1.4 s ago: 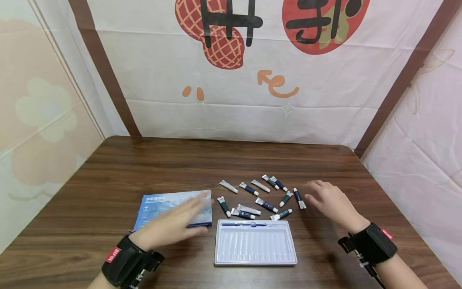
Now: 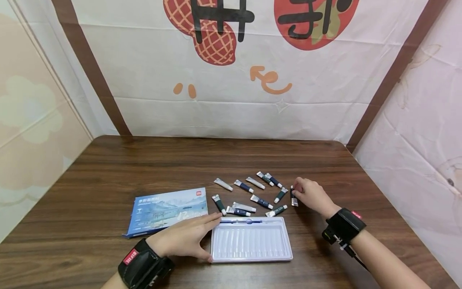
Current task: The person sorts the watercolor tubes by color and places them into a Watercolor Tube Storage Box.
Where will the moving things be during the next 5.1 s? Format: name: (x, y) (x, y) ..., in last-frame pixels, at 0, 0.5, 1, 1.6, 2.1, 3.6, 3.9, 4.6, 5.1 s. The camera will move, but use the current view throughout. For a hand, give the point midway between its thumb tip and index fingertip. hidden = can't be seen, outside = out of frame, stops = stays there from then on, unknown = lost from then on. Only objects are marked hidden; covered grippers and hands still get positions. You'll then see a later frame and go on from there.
dark blue paint tube: (294, 197) (294, 195) (294, 201) (280, 209) (278, 241) stops
right hand: (283, 190) (286, 194) (280, 194) (272, 209) (274, 240) (270, 242) (271, 227) (269, 225) (267, 237)

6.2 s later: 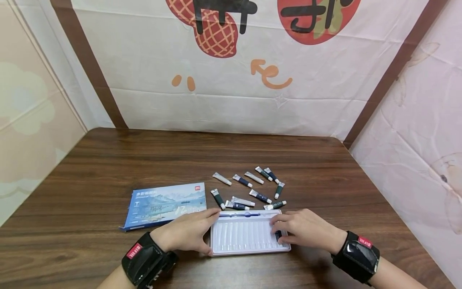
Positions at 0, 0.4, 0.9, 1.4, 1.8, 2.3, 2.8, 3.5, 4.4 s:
dark blue paint tube: (261, 197) (261, 197) (261, 197) (261, 197) (262, 197) (263, 197) (264, 194) (272, 229) (273, 232)
right hand: (265, 237) (266, 236) (264, 218) (250, 194) (247, 194) (247, 196) (250, 194) (258, 224) (261, 231)

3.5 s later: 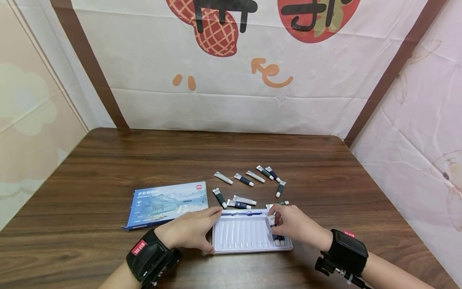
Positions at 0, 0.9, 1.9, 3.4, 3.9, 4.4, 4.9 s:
dark blue paint tube: (274, 173) (274, 173) (273, 175) (278, 173) (279, 175) (277, 175) (271, 218)
right hand: (260, 223) (263, 229) (264, 174) (272, 168) (268, 174) (267, 176) (262, 210)

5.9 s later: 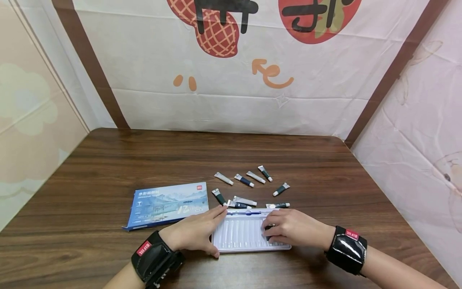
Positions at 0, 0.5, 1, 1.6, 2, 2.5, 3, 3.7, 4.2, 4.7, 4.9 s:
dark blue paint tube: (244, 180) (244, 180) (244, 180) (245, 182) (246, 183) (246, 190) (251, 217) (262, 231) (262, 232) (262, 234) (262, 236)
right hand: (256, 238) (248, 225) (236, 182) (238, 180) (235, 182) (236, 189) (242, 213) (256, 230) (252, 238) (251, 236) (248, 232)

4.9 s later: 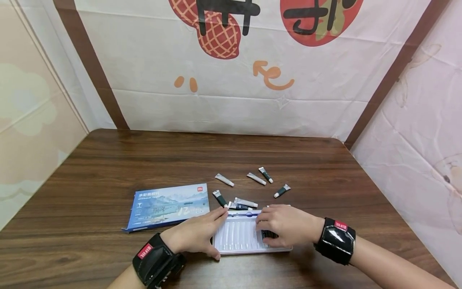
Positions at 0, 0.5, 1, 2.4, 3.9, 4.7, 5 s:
dark blue paint tube: (240, 206) (237, 209) (240, 198) (259, 232) (259, 236) stops
right hand: (250, 233) (227, 208) (229, 199) (246, 228) (252, 226) (257, 175) (260, 175)

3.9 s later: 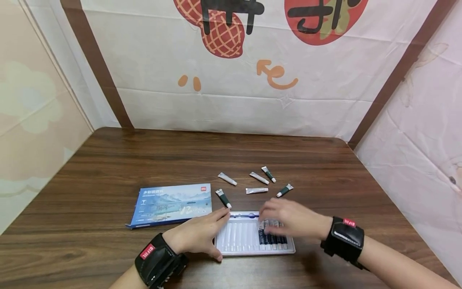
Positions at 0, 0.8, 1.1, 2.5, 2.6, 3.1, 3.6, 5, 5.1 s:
dark green paint tube: (269, 174) (270, 176) (272, 175) (257, 235) stops
dark green paint tube: (282, 207) (282, 207) (282, 207) (282, 207) (282, 207) (282, 207) hidden (268, 199) (268, 203)
right hand: (254, 225) (259, 175) (263, 175) (249, 236) (249, 236) (250, 241) (246, 217) (265, 199) (260, 200)

